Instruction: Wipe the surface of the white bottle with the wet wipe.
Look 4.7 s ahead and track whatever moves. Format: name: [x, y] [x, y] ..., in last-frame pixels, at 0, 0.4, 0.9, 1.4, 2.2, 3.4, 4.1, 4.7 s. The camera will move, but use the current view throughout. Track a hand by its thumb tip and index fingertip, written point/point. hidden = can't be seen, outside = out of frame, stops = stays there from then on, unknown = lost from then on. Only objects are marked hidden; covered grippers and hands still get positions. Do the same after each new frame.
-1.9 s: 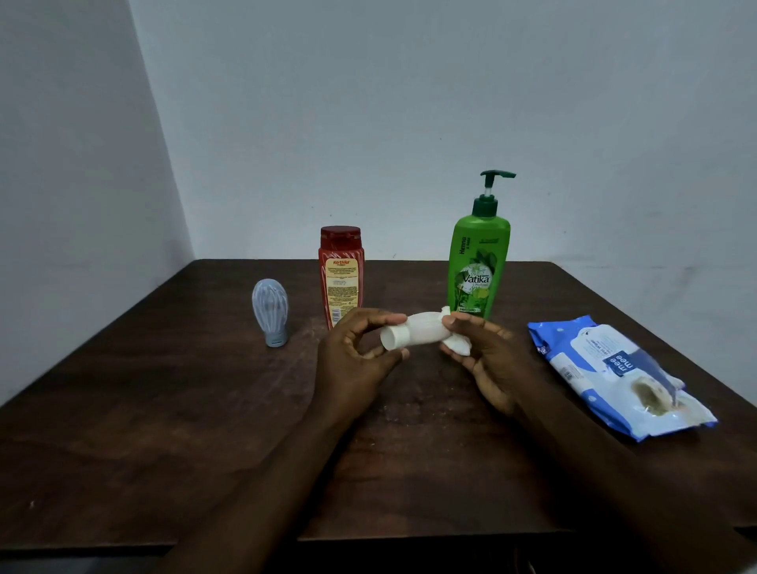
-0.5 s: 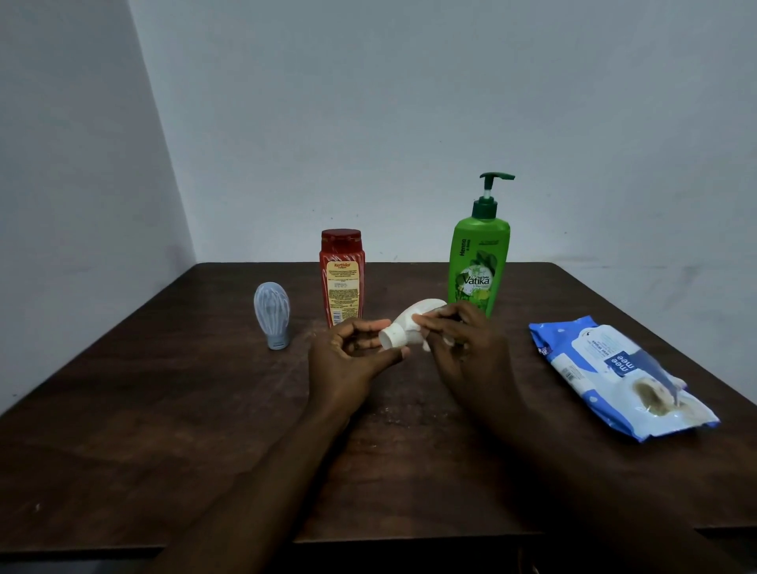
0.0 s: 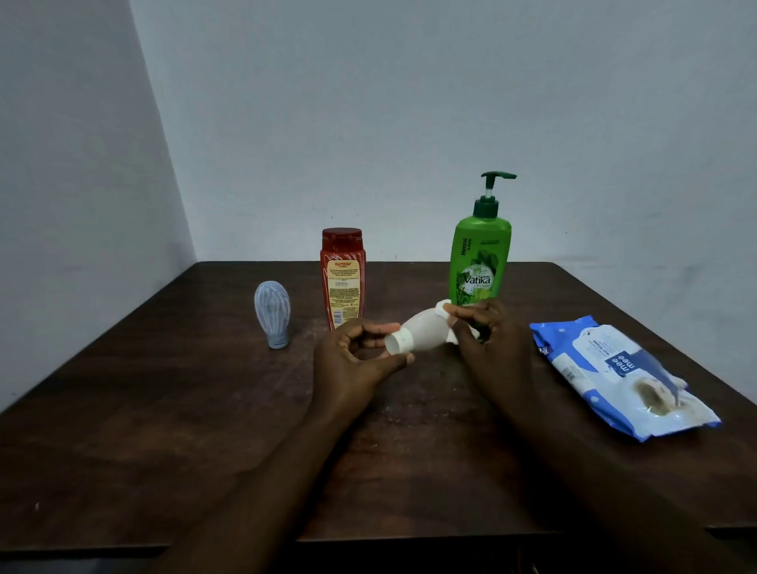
small white squeeze bottle: [422, 330] [412, 333] [420, 334] [420, 337] [421, 339] [406, 350] [411, 334] [416, 324]
white wet wipe: [451, 320] [410, 321] [435, 321] [439, 326] [443, 328] [427, 342] [452, 344] [457, 318]
left hand: [410, 357]/[396, 330] [408, 358]/[395, 330] [407, 361]/[398, 334] [406, 362]/[400, 337] [406, 362]/[399, 339] [398, 365]/[397, 334] [390, 349]/[392, 318] [410, 353]/[392, 318]
right hand: [455, 320]/[449, 302] [424, 340]/[408, 314] [447, 326]/[431, 303] [445, 322]/[432, 306] [444, 322]/[430, 315] [423, 344]/[418, 332] [450, 327]/[434, 325] [455, 311]/[447, 293]

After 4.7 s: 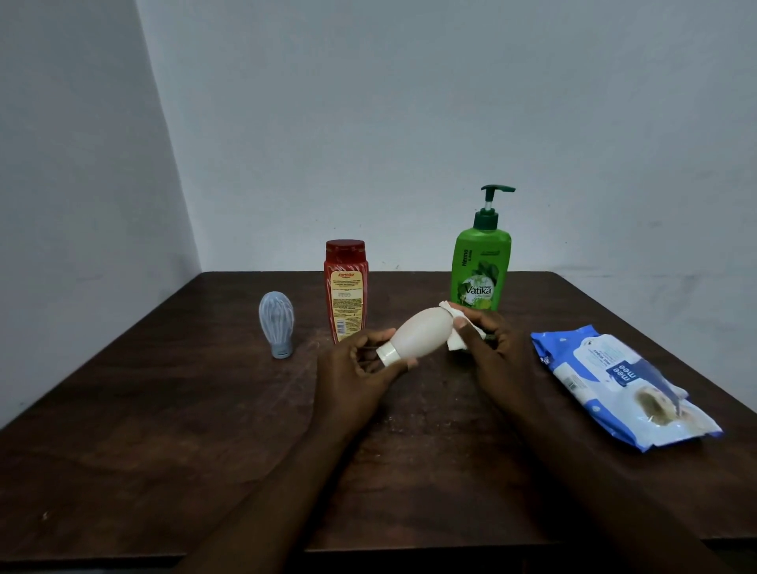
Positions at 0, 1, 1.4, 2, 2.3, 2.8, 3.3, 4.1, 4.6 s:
small white squeeze bottle: [419, 334] [415, 320] [415, 323] [408, 320] [422, 323] [413, 316] [408, 311] [400, 318] [404, 325]
white wet wipe: [459, 328] [406, 331] [418, 326] [420, 321] [401, 361] [420, 336] [411, 342] [409, 347] [417, 351]
left hand: [412, 363]/[395, 327] [403, 339]/[423, 336] [397, 336]/[420, 338] [399, 335]/[415, 329] [400, 347]/[418, 342] [407, 349]/[415, 338] [399, 342]/[410, 331] [403, 341]/[418, 339] [413, 343]/[431, 339]
right hand: [457, 321]/[449, 303] [429, 350]/[412, 325] [439, 336]/[422, 318] [439, 341]/[423, 314] [422, 380]/[399, 354] [433, 352]/[429, 328] [427, 352]/[424, 334] [420, 362]/[418, 343] [427, 354]/[424, 342]

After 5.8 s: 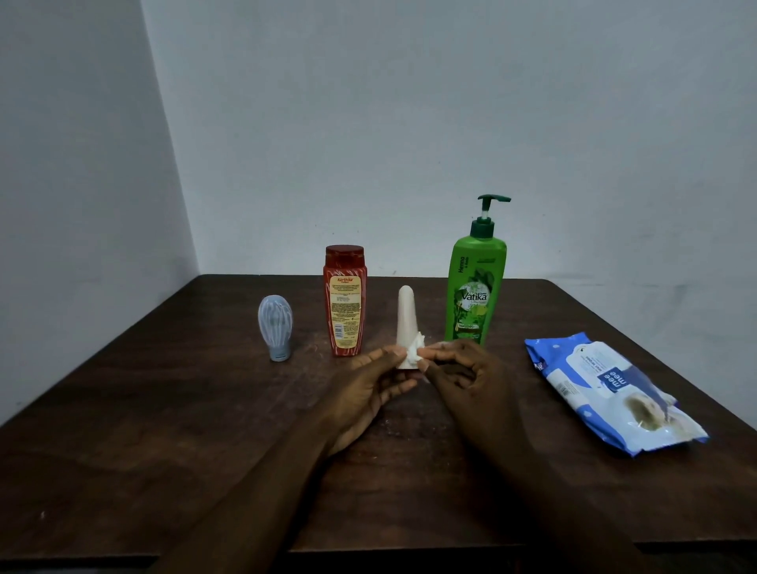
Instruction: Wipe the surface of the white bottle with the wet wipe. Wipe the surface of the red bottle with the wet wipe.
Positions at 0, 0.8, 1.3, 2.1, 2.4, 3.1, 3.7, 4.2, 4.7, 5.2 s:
left hand: [402, 354]/[416, 350] [402, 350]/[418, 348] [406, 358]/[412, 344] [392, 351]/[394, 337] [387, 351]/[393, 338] [390, 347]/[390, 334] [380, 349]/[387, 340] [333, 266]/[313, 250] [349, 262]/[335, 251] [350, 266]/[347, 260]
right hand: [423, 365]/[422, 350] [426, 365]/[425, 352] [425, 366]/[428, 354] [406, 356]/[416, 339] [411, 350]/[411, 337] [412, 351]/[412, 334] [417, 350]/[421, 333] [413, 349]/[415, 336] stops

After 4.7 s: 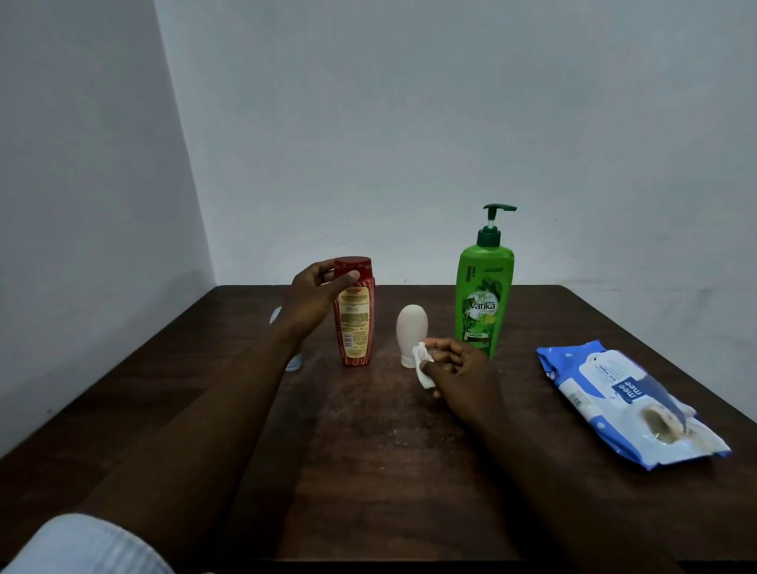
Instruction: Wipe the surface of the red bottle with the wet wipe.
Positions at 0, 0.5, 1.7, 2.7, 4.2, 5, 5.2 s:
white wet wipe: [422, 365] [422, 363] [395, 328] [419, 448] [350, 335] [384, 335] [384, 335]
red shampoo bottle: [354, 311] [353, 318] [382, 385] [384, 383] [380, 380] stops
left hand: [357, 273]/[344, 262] [358, 277]/[355, 271] [362, 330]/[373, 327] [362, 330]/[366, 327] [342, 319]/[378, 319] [344, 323]/[388, 323] [344, 322]/[386, 324]
right hand: [420, 359]/[422, 345] [424, 359]/[424, 342] [384, 326]/[380, 317] [418, 455]/[414, 440] [361, 334]/[349, 325] [382, 329]/[375, 322] [381, 328]/[375, 322]

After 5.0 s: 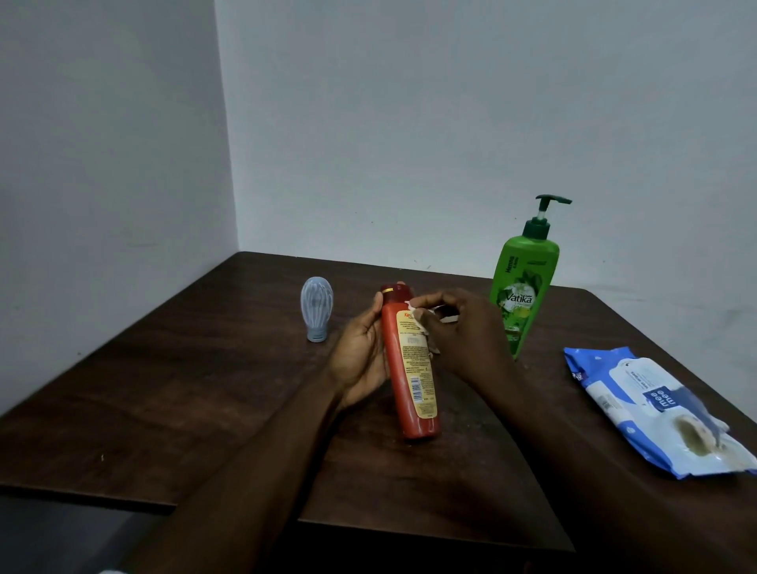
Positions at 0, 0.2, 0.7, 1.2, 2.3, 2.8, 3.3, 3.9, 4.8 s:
white wet wipe: [421, 317] [421, 317] [414, 317] [385, 328] [397, 436] [391, 407] [385, 326] [395, 436] [377, 438]
left hand: [379, 300]/[425, 306] [380, 300]/[422, 306] [384, 301]/[420, 309] [387, 303]/[417, 305] [380, 306]/[405, 298] [382, 305]/[406, 296] [384, 308]/[405, 300] [378, 307]/[408, 301] [377, 304]/[419, 314]
right hand: [419, 310]/[413, 302] [418, 310]/[412, 302] [411, 315]/[402, 304] [396, 330]/[382, 321] [410, 445]/[391, 429] [408, 414]/[388, 401] [395, 327]/[385, 314] [406, 445]/[393, 432] [391, 441]/[373, 436]

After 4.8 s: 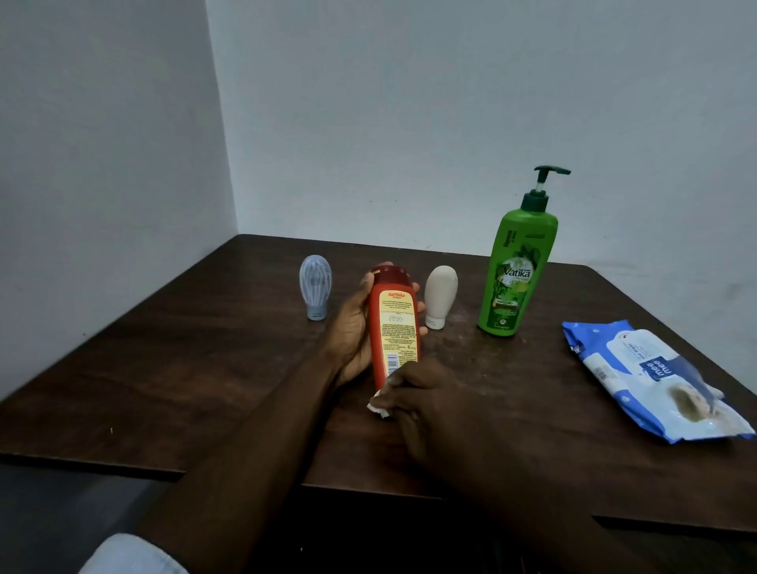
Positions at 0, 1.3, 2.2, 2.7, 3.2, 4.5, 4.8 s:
white wet wipe: [377, 405] [386, 296] [389, 366] [388, 341] [400, 281] [431, 413] [432, 413]
red shampoo bottle: [394, 336] [399, 341] [402, 339] [402, 342] [402, 349] [417, 350] [418, 351]
left hand: [375, 278]/[417, 287] [378, 279]/[400, 268] [384, 278]/[404, 265] [390, 271]/[402, 249] [392, 278]/[403, 256] [397, 290]/[395, 274] [399, 290]/[404, 274]
right hand: [390, 408]/[374, 404] [404, 299]/[387, 290] [407, 374]/[388, 359] [398, 349]/[383, 332] [401, 275]/[393, 267] [444, 433]/[429, 408] [445, 433]/[430, 410]

